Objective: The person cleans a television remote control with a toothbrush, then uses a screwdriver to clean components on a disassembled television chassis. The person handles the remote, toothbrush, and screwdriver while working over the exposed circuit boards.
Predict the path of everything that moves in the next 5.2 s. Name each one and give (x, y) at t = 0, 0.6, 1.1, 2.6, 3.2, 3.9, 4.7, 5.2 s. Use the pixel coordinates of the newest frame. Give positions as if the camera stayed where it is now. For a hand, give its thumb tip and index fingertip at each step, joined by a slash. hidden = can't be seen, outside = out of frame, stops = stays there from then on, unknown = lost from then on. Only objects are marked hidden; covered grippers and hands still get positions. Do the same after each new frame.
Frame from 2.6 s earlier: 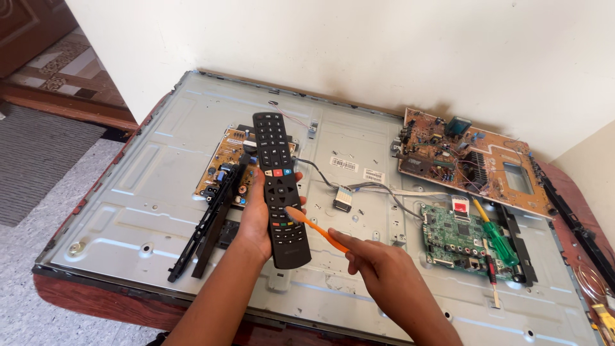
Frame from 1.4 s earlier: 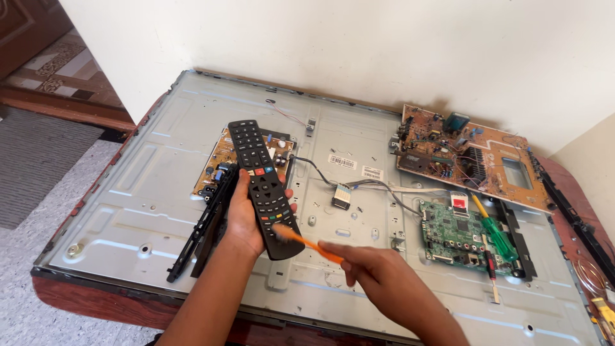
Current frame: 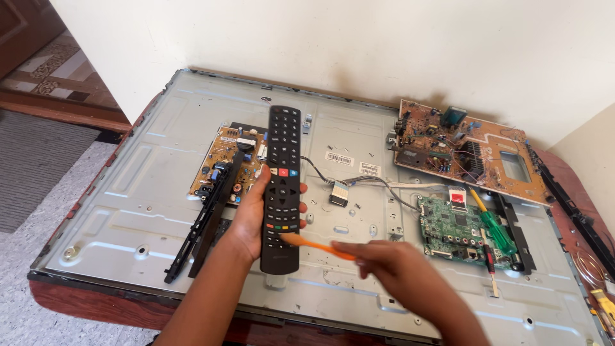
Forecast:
black TV remote control: (282, 189) (280, 189) (300, 199) (333, 215) (298, 198) (296, 195) (284, 205) (264, 189)
orange toothbrush: (327, 249) (307, 269) (327, 207) (410, 183) (341, 201) (343, 205) (311, 212) (256, 279)
left hand: (264, 165)/(302, 187) (260, 165)/(294, 177) (284, 176)/(317, 188) (317, 244)/(342, 181) (290, 175)/(312, 210) (285, 174)/(311, 214) (278, 191)/(304, 205) (258, 176)/(274, 182)
right hand: (365, 262)/(330, 239) (348, 279)/(310, 258) (355, 238)/(335, 204) (418, 212)/(415, 184) (377, 240)/(356, 201) (355, 240)/(351, 213) (297, 244)/(309, 225) (288, 266)/(304, 238)

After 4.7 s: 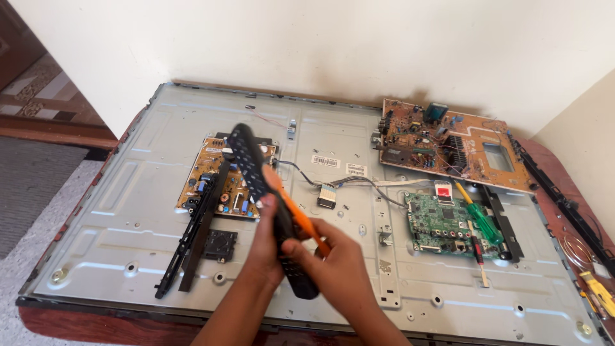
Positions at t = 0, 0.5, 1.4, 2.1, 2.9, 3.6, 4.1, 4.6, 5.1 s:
black TV remote control: (273, 210) (251, 195) (268, 197) (292, 207) (297, 211) (314, 226) (315, 220) (302, 214) (303, 225)
orange toothbrush: (299, 215) (247, 285) (289, 234) (316, 215) (328, 208) (377, 178) (397, 180) (348, 200) (373, 186)
left hand: (266, 196)/(294, 208) (244, 182)/(261, 187) (247, 173)/(277, 165) (263, 182)/(313, 196) (272, 180)/(321, 187) (304, 197)/(337, 219) (311, 203)/(326, 234) (283, 186)/(323, 198) (285, 189)/(332, 202)
right hand: (286, 248)/(298, 228) (278, 270)/(293, 241) (311, 256)/(297, 218) (349, 248)/(318, 213) (369, 235)/(346, 218) (393, 213)/(380, 174) (410, 209)/(405, 178) (369, 233)/(347, 202) (389, 220)/(380, 212)

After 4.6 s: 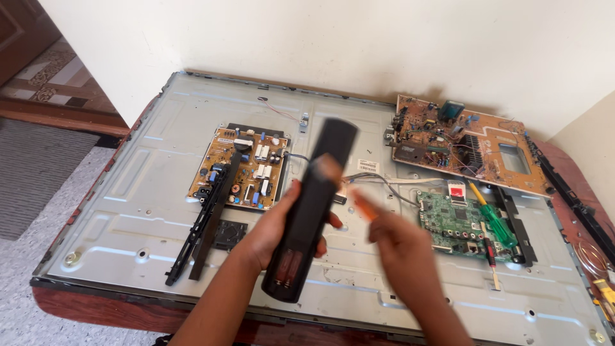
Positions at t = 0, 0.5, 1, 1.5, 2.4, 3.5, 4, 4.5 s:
black TV remote control: (310, 210) (311, 221) (305, 208) (313, 210) (285, 189) (290, 203) (306, 217) (281, 194)
orange toothbrush: (357, 197) (383, 183) (348, 205) (366, 197) (313, 247) (340, 188) (363, 171) (318, 209)
left hand: (292, 181)/(331, 194) (294, 183)/(341, 198) (290, 183)/(327, 195) (299, 197)/(326, 214) (265, 172)/(300, 187) (267, 168)/(311, 167) (290, 179)/(334, 185) (259, 162)/(308, 178)
right hand: (377, 231)/(357, 200) (398, 218)/(389, 211) (373, 232)/(357, 220) (383, 227)/(364, 195) (349, 262)/(315, 244) (366, 220)/(348, 188) (379, 209)/(373, 172) (355, 235)/(330, 204)

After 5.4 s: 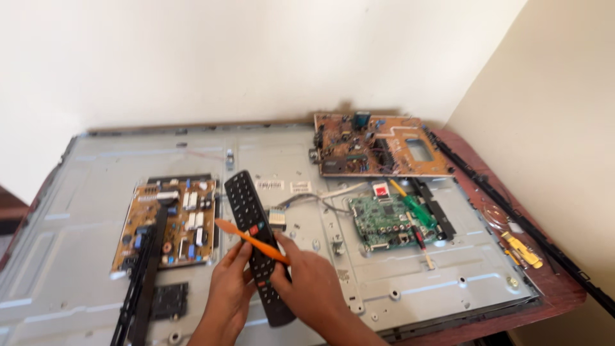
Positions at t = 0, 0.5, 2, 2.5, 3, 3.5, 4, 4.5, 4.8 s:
black TV remote control: (259, 248) (273, 240) (470, 230) (466, 238) stops
orange toothbrush: (259, 245) (271, 233) (478, 225) (402, 200) (285, 257) (299, 265) (307, 267) stops
bunch of long black plastic strips: (144, 274) (144, 274) (144, 274) (144, 274) (129, 282) (119, 283) (238, 254) (221, 248) (228, 243)
left hand: (247, 245)/(253, 237) (275, 247)/(268, 238) (254, 242)/(266, 238) (198, 256)/(179, 234) (155, 295)/(116, 251) (136, 277)/(109, 251) (251, 251)/(241, 227) (213, 245)/(224, 229) (214, 242)/(228, 236)
right hand: (278, 266)/(279, 234) (275, 277)/(294, 216) (462, 249)/(487, 228) (405, 217)/(406, 211) (305, 267)/(294, 250) (315, 280)/(312, 260) (248, 291)/(256, 249) (254, 304)/(258, 254) (270, 295)/(256, 248)

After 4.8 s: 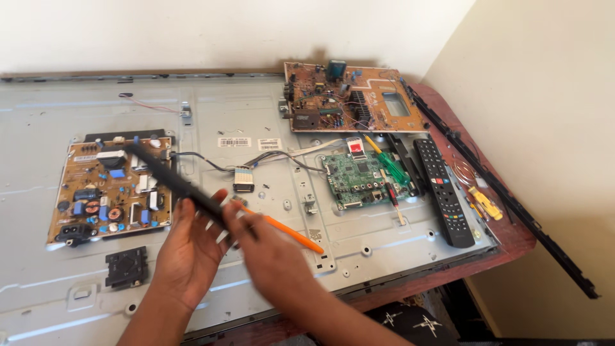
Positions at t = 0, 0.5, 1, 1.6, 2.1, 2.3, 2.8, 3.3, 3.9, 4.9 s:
green-handled screwdriver: (387, 161) (387, 161) (387, 161) (387, 161) (387, 161) (387, 161) (387, 161) (393, 150) (202, 118) (41, 155)
bunch of long black plastic strips: (197, 197) (410, 104) (400, 103) (386, 110) stops
small square black plastic piece: (126, 267) (126, 267) (149, 247) (172, 227) (249, 225) (304, 174) (326, 184) stops
left hand: (183, 201)/(199, 195) (186, 199)/(209, 194) (184, 261)/(159, 232) (184, 250)/(176, 217) (248, 219)/(234, 193) (238, 209)/(225, 191) (212, 222)/(204, 205) (181, 227)/(170, 199) (184, 210)/(165, 180) (149, 186)/(148, 173)
right hand: (247, 251)/(229, 205) (409, 134)/(427, 96) (401, 117)/(401, 94) (384, 120)/(395, 91) (248, 225)/(237, 204) (309, 175)/(306, 163) (378, 163)/(375, 155) (406, 158)/(417, 156) (264, 119)/(281, 100) (155, 180)/(158, 163)

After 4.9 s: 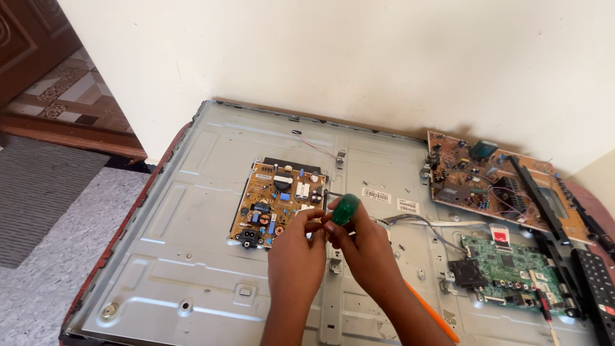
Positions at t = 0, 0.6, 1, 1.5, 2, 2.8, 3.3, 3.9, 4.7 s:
orange toothbrush: (426, 306) (416, 294) (410, 287) (403, 278) (418, 276) (347, 272) (370, 288) (388, 263) (390, 345)
green-handled screwdriver: (336, 215) (294, 230) (323, 247) (257, 201) (229, 209) (214, 216) (239, 210) (307, 218) (293, 214)
left hand: (322, 228)/(320, 214) (295, 217)/(299, 211) (345, 270)/(346, 212) (259, 206)/(250, 188) (230, 206)/(220, 190) (200, 204)/(214, 194) (231, 203)/(234, 194) (294, 217)/(294, 206) (283, 207)/(280, 199)
right hand: (329, 224)/(333, 209) (325, 222)/(331, 207) (349, 257)/(345, 228) (413, 292)/(411, 279) (427, 272)/(402, 273) (361, 310)/(346, 279) (383, 293)/(361, 274) (400, 278)/(386, 262) (415, 335)/(393, 325)

